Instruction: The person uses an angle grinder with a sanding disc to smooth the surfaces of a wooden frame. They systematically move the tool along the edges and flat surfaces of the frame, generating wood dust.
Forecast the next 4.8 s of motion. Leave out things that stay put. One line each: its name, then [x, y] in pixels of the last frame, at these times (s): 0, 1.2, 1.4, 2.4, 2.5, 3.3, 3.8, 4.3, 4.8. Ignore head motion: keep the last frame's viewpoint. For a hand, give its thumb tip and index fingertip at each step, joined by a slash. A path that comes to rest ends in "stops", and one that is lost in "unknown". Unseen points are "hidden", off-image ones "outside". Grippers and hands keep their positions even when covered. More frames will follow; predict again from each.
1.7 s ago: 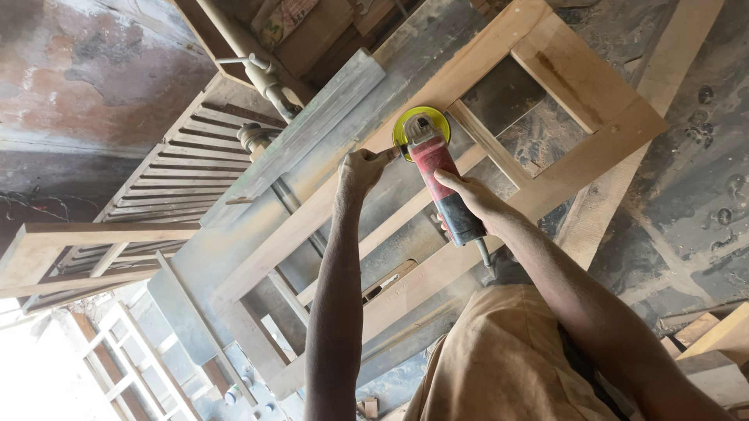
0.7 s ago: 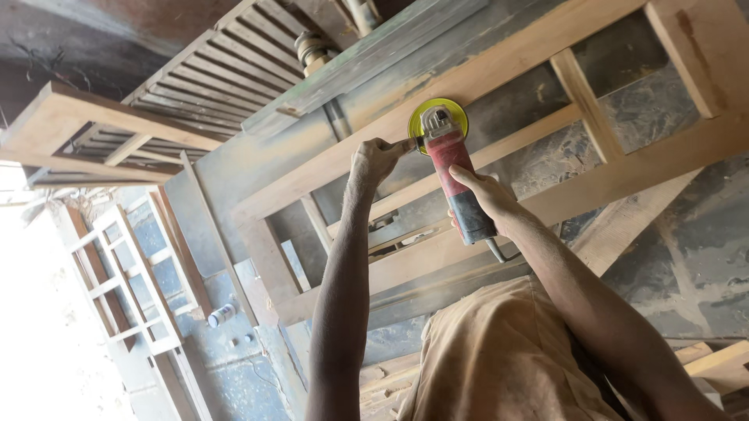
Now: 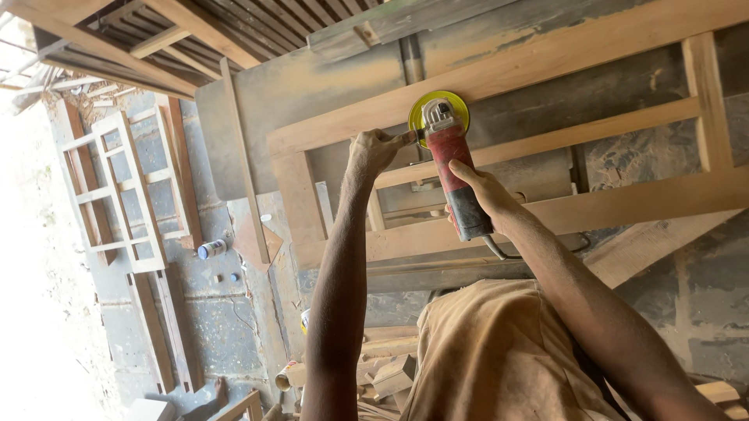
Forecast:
red angle grinder with yellow sanding disc: [452, 160] [344, 177] [388, 163] [642, 106] [669, 98] outside outside outside outside
left hand: [415, 136]/[391, 148] [302, 188]/[295, 191] [346, 173]/[333, 173] [581, 104]/[539, 109] [606, 95]/[560, 100] outside/[739, 27] outside outside outside
right hand: [454, 162]/[450, 187] [345, 188]/[367, 197] [392, 175]/[407, 187] [652, 118]/[635, 130] [683, 111]/[661, 129] outside outside outside outside

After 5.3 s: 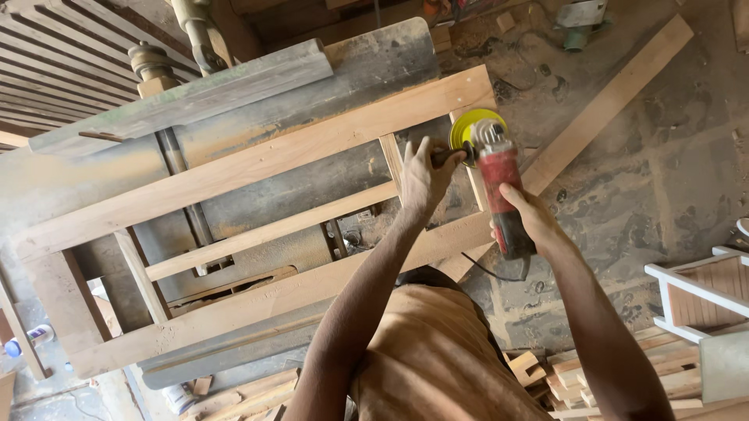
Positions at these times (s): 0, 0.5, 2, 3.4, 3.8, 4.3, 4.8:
red angle grinder with yellow sanding disc: [500, 175] [456, 143] [490, 291] [467, 284] [474, 313] [469, 215] [468, 231]
left hand: [464, 156]/[443, 151] [416, 122]/[398, 120] [471, 256]/[449, 236] [444, 251]/[432, 236] [453, 284]/[440, 267] [441, 183]/[428, 174] [438, 199]/[426, 190]
right hand: [505, 187]/[495, 202] [459, 151]/[454, 171] [491, 305]/[476, 312] [468, 296]/[453, 305] [471, 329]/[456, 330] [467, 226]/[456, 239] [468, 243]/[455, 255]

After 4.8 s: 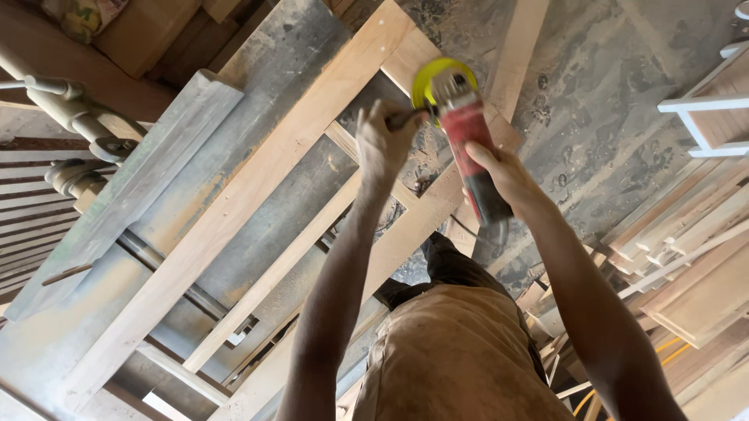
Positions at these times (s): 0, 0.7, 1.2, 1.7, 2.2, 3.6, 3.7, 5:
red angle grinder with yellow sanding disc: [467, 132] [526, 219] [450, 116] [496, 137] [470, 110] [505, 176] [520, 185] [541, 126]
left hand: [420, 117]/[403, 114] [486, 197]/[465, 187] [406, 104]/[386, 108] [449, 118]/[426, 120] [424, 95]/[404, 101] [464, 165]/[441, 161] [481, 167]/[459, 163] [489, 122]/[465, 124]
right hand: [471, 144]/[466, 164] [526, 231]/[512, 241] [454, 128]/[454, 144] [498, 143]/[490, 157] [475, 121]/[471, 130] [513, 191]/[502, 204] [527, 198]/[513, 211] [548, 139]/[541, 157]

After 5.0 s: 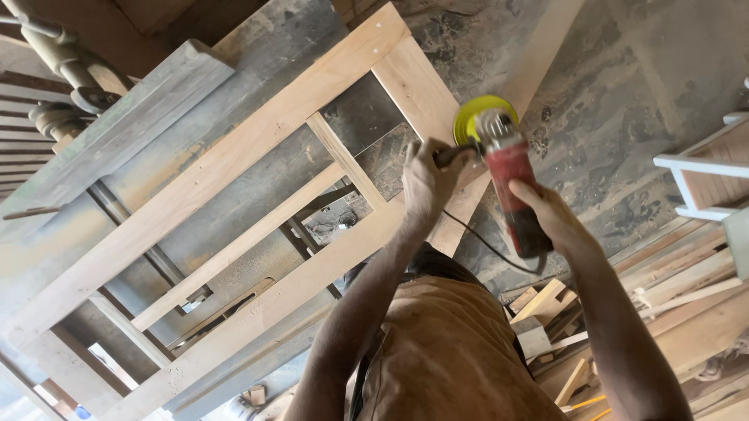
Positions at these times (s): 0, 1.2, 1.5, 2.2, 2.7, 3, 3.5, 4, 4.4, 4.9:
red angle grinder with yellow sanding disc: [510, 172] [381, 317] [348, 355] outside outside outside [260, 419] [341, 377] [367, 374] [245, 420]
left hand: [465, 157]/[443, 153] [343, 300]/[323, 297] [307, 345]/[289, 342] outside outside outside outside [300, 389]/[277, 389] [326, 380]/[301, 373] outside
right hand: [512, 185]/[506, 200] [381, 332]/[382, 340] [351, 371]/[357, 376] outside outside outside outside/[280, 419] [349, 390]/[361, 372] [378, 385]/[388, 373] outside/[261, 420]

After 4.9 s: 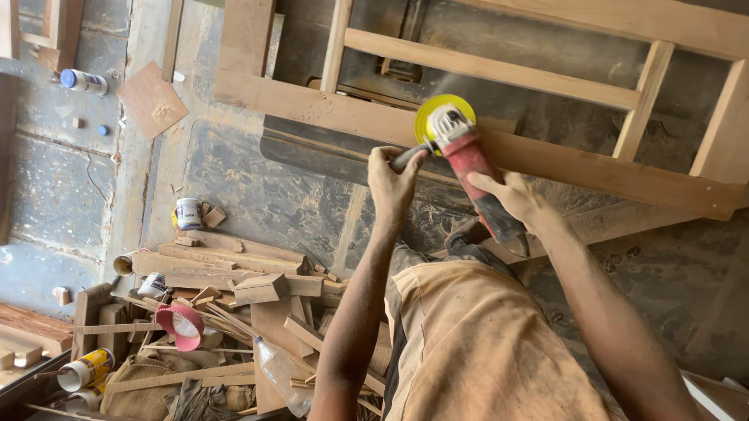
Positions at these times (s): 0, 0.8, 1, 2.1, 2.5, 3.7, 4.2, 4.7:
red angle grinder with yellow sanding disc: [470, 166] [518, 186] [563, 193] [743, 206] outside [736, 209] [669, 199] [697, 195]
left hand: [421, 154]/[396, 154] [470, 174]/[441, 172] [514, 176]/[482, 170] [706, 177]/[669, 161] outside/[711, 164] [713, 165]/[688, 147] [647, 159]/[616, 140] [683, 149]/[650, 133]
right hand: [474, 178]/[475, 182] [524, 202]/[521, 213] [565, 210]/[557, 223] [736, 230]/[707, 241] outside/[737, 250] [746, 223]/[706, 236] [676, 214]/[638, 222] [707, 204]/[660, 212]

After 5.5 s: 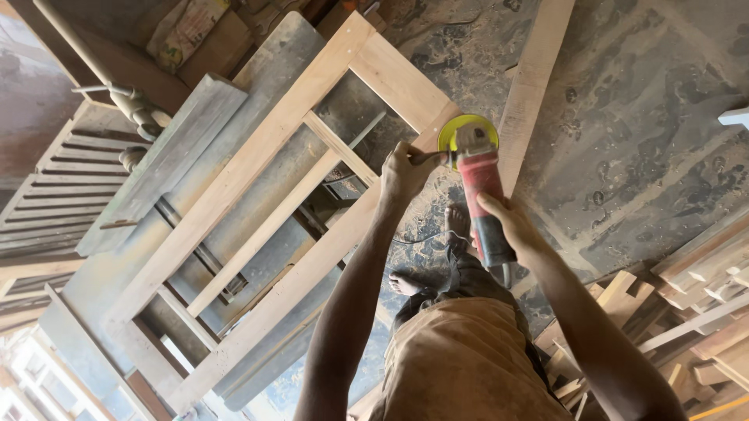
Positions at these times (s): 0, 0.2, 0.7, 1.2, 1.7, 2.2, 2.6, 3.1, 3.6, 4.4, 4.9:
red angle grinder with yellow sanding disc: [481, 182] [456, 216] [380, 283] [310, 386] outside outside outside outside outside outside [269, 419]
left hand: [444, 158]/[420, 158] [418, 195]/[395, 197] [344, 264]/[325, 265] [274, 377]/[261, 379] outside outside outside outside outside outside outside
right hand: [482, 196]/[476, 208] [458, 231]/[454, 242] [379, 304]/[382, 308] [311, 412]/[319, 406] outside outside outside outside outside outside outside/[304, 412]

